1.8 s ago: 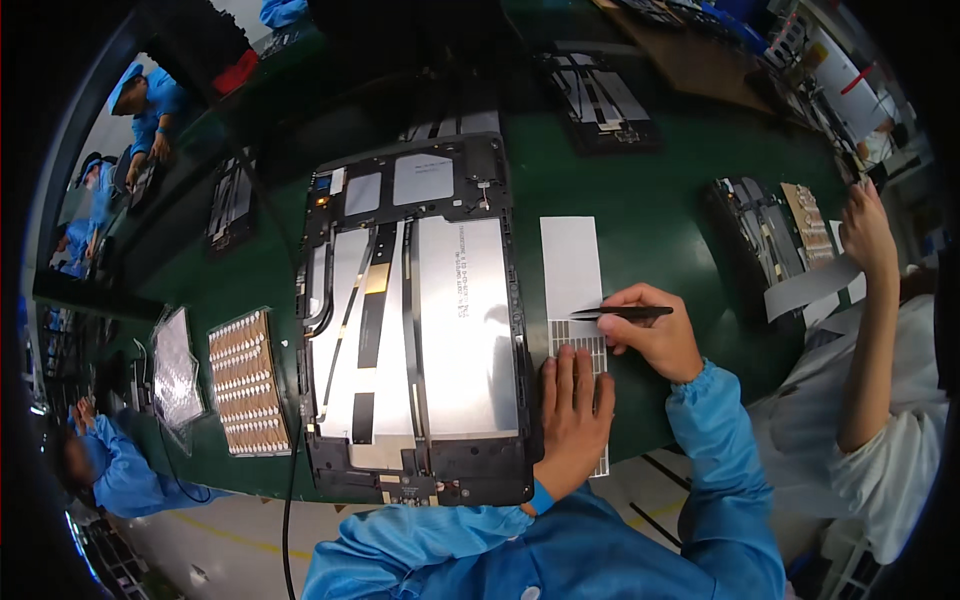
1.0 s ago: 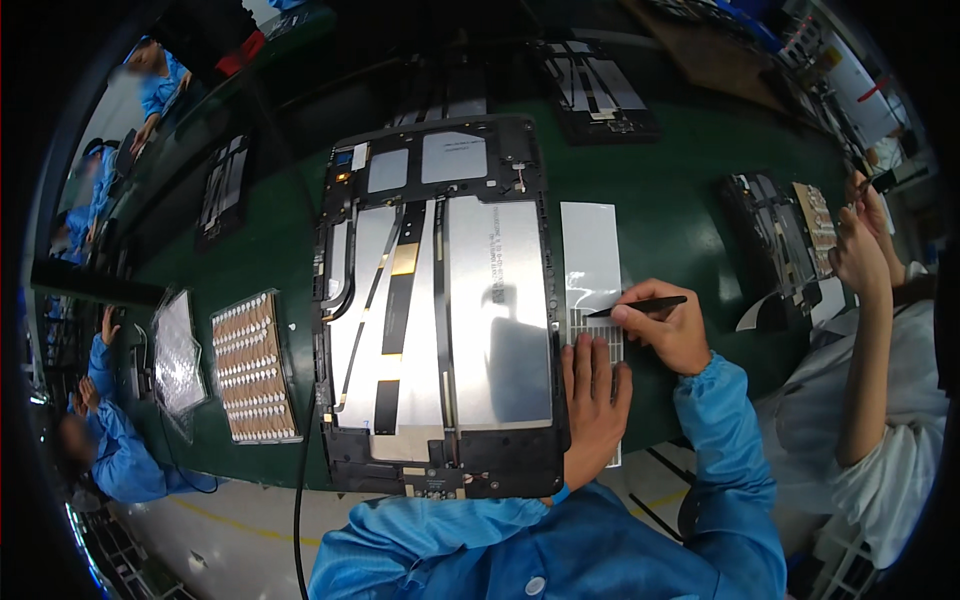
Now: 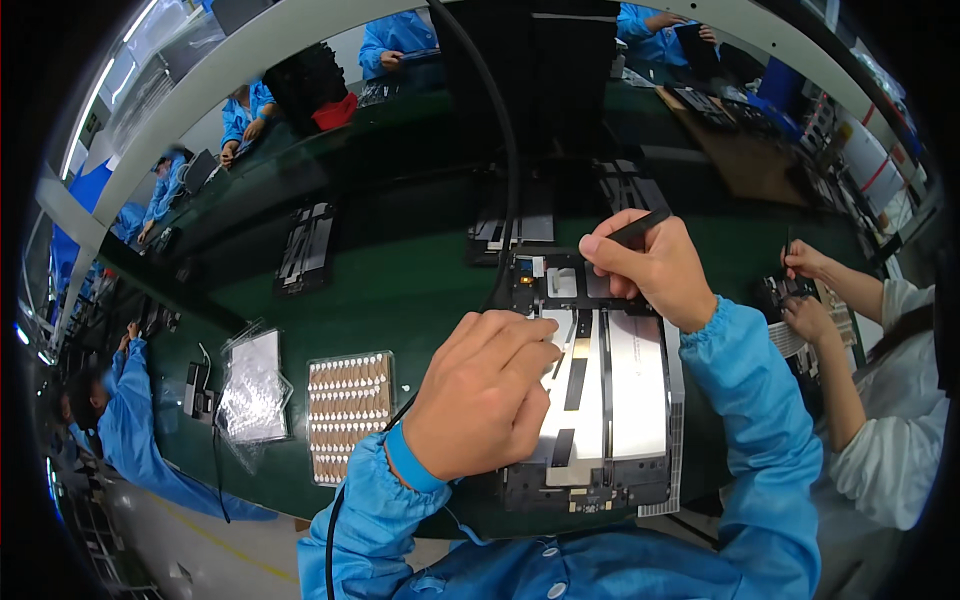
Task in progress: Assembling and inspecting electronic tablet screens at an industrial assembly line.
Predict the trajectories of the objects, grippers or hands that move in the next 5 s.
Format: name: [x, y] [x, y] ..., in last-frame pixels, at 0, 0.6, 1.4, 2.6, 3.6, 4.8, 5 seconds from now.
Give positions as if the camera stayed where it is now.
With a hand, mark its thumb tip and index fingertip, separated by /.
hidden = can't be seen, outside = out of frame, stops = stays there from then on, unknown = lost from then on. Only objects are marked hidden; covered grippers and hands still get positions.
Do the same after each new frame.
black tweezers: [622, 234] [618, 241] [719, 397] [687, 371] [689, 372] [725, 382] [745, 310]
left hand: [525, 375]/[548, 352] [533, 352]/[544, 332] outside/[634, 587] [676, 472]/[681, 436] [679, 472]/[681, 435] [680, 468]/[683, 429] [686, 499]/[703, 459]
right hand: [585, 240]/[592, 248] [579, 250]/[586, 252] [705, 396]/[706, 384] [668, 378]/[670, 371] [670, 378]/[672, 372] [711, 381]/[708, 375] [729, 310]/[713, 307]

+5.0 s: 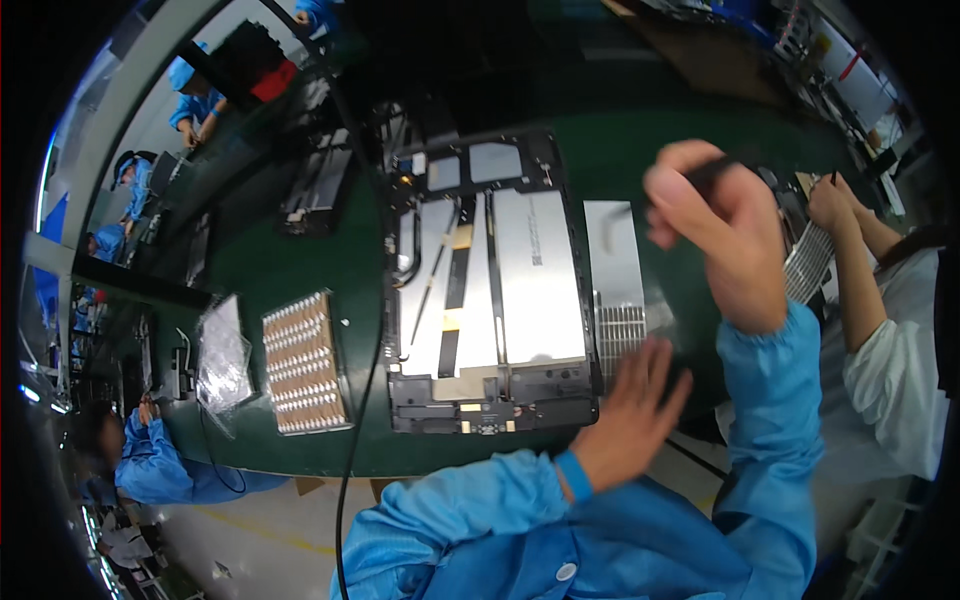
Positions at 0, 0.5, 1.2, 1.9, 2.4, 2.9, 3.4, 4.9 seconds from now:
black tweezers: [687, 181] [583, 99] [579, 106] [723, 277] [624, 366] [540, 426] [482, 461] [461, 507]
tiny wired component: hidden hidden hidden hidden hidden hidden [441, 425] [437, 461]
left hand: [662, 427]/[678, 380] [483, 257]/[501, 223] [511, 233]/[522, 200] [518, 212]/[535, 150] [517, 524]/[502, 523] [429, 389]/[415, 375] [409, 414]/[407, 411] [433, 474]/[441, 461]
right hand: [659, 178]/[647, 183] [540, 111]/[551, 128] [536, 127]/[549, 133] [704, 278]/[691, 265] [777, 473]/[770, 436] [574, 489]/[572, 474] [468, 452]/[452, 429] [450, 470]/[442, 459]

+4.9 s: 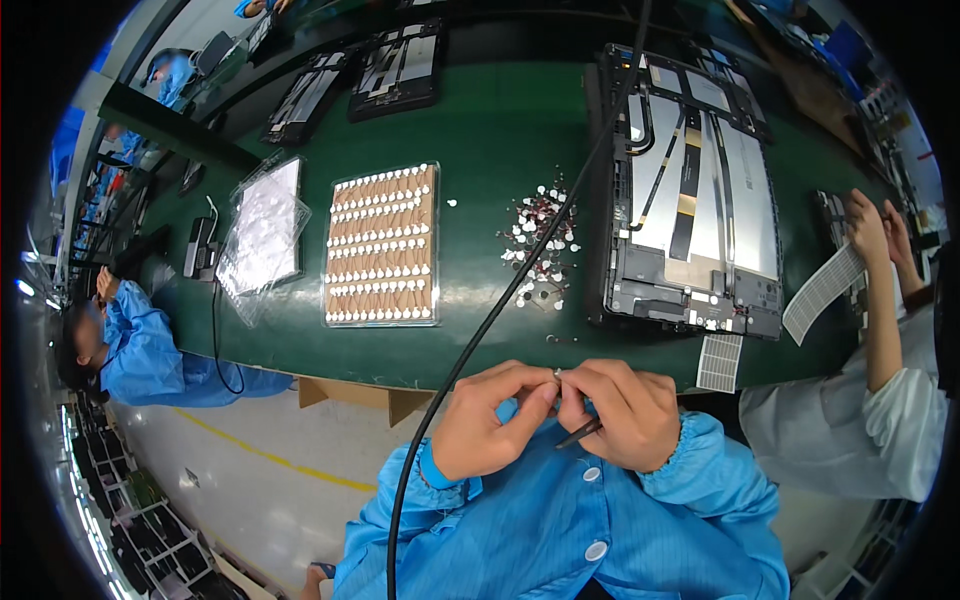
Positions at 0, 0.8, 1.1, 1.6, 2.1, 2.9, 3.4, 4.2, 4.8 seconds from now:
black tweezers: [579, 433] [840, 394] [838, 221] [744, 98] [754, 108] [733, 91] [718, 81] [823, 248] [789, 127]
tablet screen assembly: [693, 192] [693, 192] [693, 192] [693, 192] [693, 192] [693, 192] [693, 192] [722, 170] [740, 102]
tiny wired component: [558, 375] [781, 353] [784, 192] [724, 121] [724, 121] hidden hidden hidden hidden
left hand: [545, 393]/[555, 378] [738, 366]/[772, 353] [757, 183]/[762, 175] [715, 122]/[699, 123] [717, 137]/[700, 137] [712, 115]/[695, 116] [709, 121]/[699, 113] [716, 192]/[635, 124] [580, 269]/[593, 251]
right hand: [568, 389]/[572, 372] [783, 374]/[792, 352] [804, 196]/[804, 176] [741, 127]/[744, 123] [733, 131]/[737, 121] [720, 129]/[731, 109] [728, 142]/[737, 115] [789, 213]/[774, 182] [766, 121]/[767, 119]

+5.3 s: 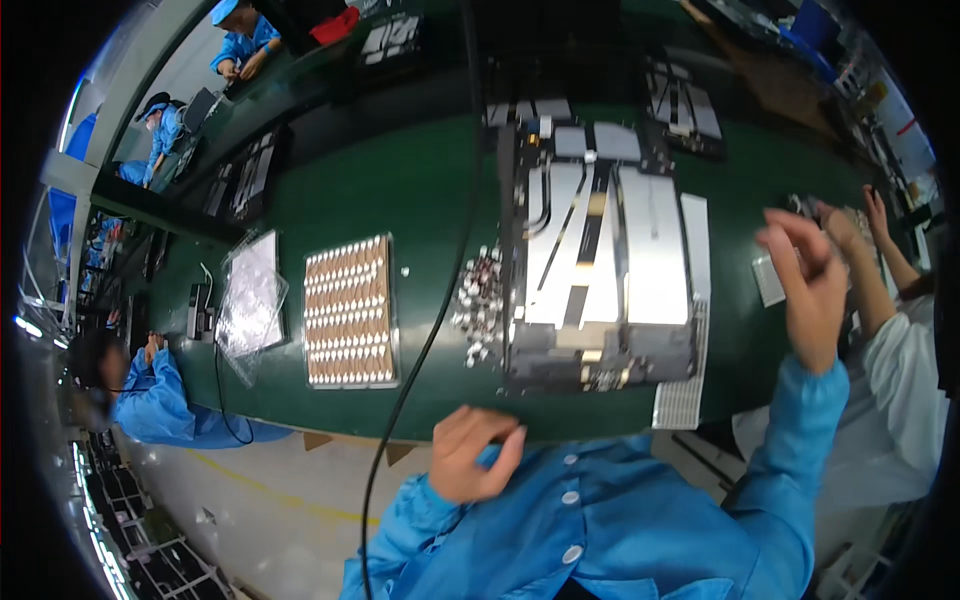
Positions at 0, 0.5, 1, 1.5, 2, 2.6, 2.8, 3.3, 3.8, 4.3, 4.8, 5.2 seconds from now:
black tweezers: [767, 229] [740, 389] [770, 312] [703, 306] [704, 314] [759, 296] [742, 293] [729, 288] [799, 298] [631, 111] [626, 110] [620, 118]
white sheet of adhesive strips: [694, 315] [694, 315] [684, 298] [701, 302] [695, 318] [710, 303] [709, 297] [708, 298] [705, 293] [704, 330] stops
left hand: [510, 431]/[509, 424] [614, 458]/[628, 445] [697, 369]/[696, 333] [701, 406]/[697, 365] [704, 401]/[699, 357] [714, 398]/[707, 357] [713, 394]/[705, 355] [710, 395]/[701, 357] [718, 398]/[715, 356] [573, 307]/[593, 274] [548, 222]/[566, 194] [571, 213]/[578, 183]
right hand: [771, 233]/[765, 214] [727, 369]/[724, 360] [768, 276]/[736, 290] [687, 316]/[694, 280] [690, 316]/[695, 304] [760, 268]/[738, 284] [720, 292]/[722, 285] [709, 292]/[712, 284] [779, 291]/[770, 283] [591, 116]/[602, 128] [585, 118]/[595, 129] [585, 132]/[595, 128]

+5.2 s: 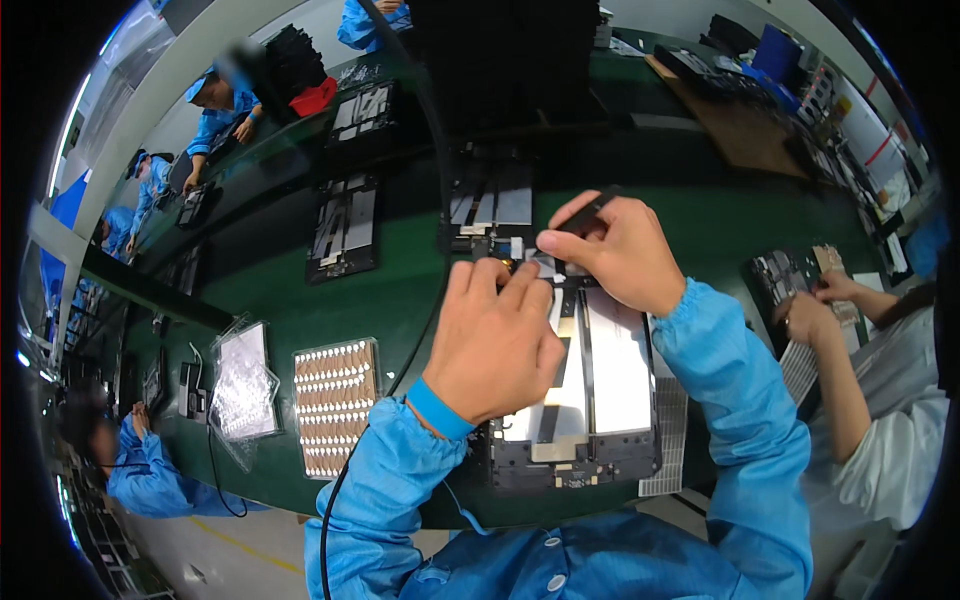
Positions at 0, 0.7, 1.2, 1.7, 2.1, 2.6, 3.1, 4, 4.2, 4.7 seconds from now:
black tweezers: [579, 217] [713, 378] [724, 416] [728, 499] [695, 455] [707, 478] [718, 502] [717, 460] [736, 476] [723, 298]
white sheet of adhesive strips: [670, 412] [670, 412] [686, 424] [677, 533] [656, 485] [664, 460] [659, 451] [656, 451] [660, 432] [666, 447]
left hand: [535, 321]/[540, 291] [664, 530]/[670, 499] [672, 505]/[685, 471] [666, 507]/[660, 488] [640, 481]/[635, 461] [652, 490]/[665, 453] [648, 493]/[657, 453] [644, 493]/[653, 452] [656, 470]/[663, 431] [629, 538]/[654, 514]
right hand: [546, 237]/[556, 229] [693, 388]/[693, 364] [686, 435]/[699, 408] [682, 517]/[688, 494] [660, 454]/[665, 450] [677, 471]/[698, 436] [731, 495]/[701, 481] [686, 453]/[696, 445] [718, 475]/[726, 469] [678, 299]/[681, 286]

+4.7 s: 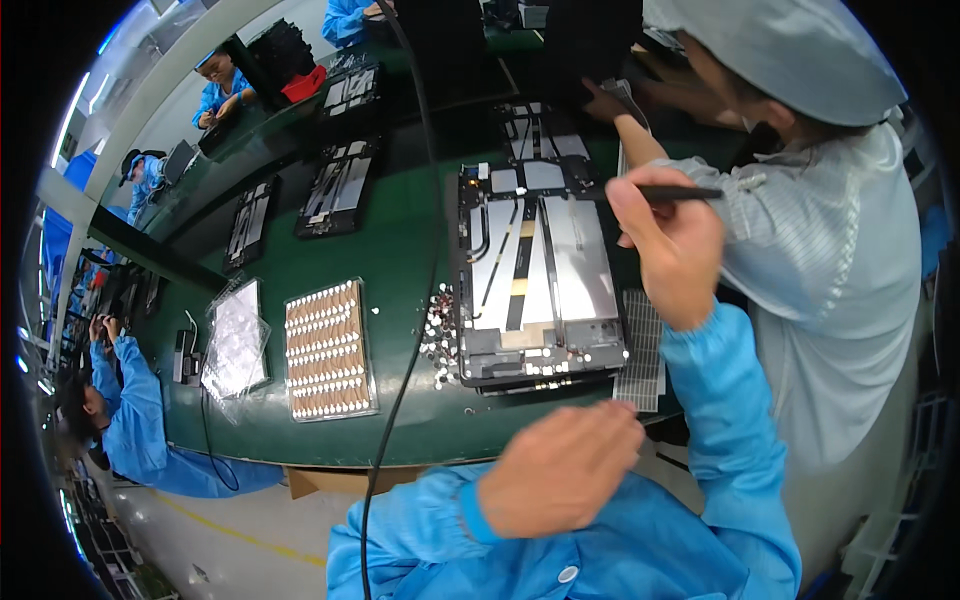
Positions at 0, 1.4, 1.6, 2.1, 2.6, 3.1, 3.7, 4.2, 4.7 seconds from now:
black tweezers: [660, 192] [608, 166] [613, 165] [732, 362] [596, 444] [557, 443] [569, 495] [546, 513] [527, 507]
tiny wired component: hidden hidden hidden hidden [468, 412] [506, 425] [539, 474] [519, 457] [506, 453]
left hand: [610, 452]/[631, 420] [541, 232]/[555, 211] [549, 233]/[559, 212] [541, 206]/[563, 173] [452, 434]/[448, 420] [496, 448]/[495, 440] [521, 485]/[524, 470] [513, 476]/[515, 462] [499, 468]/[504, 455]
right hand: [616, 193]/[622, 189] [574, 169]/[581, 171] [586, 163]/[596, 157] [695, 352]/[699, 340] [576, 451]/[574, 434] [521, 451]/[520, 430] [562, 476]/[543, 458] [537, 468]/[529, 447] [519, 465]/[520, 447]

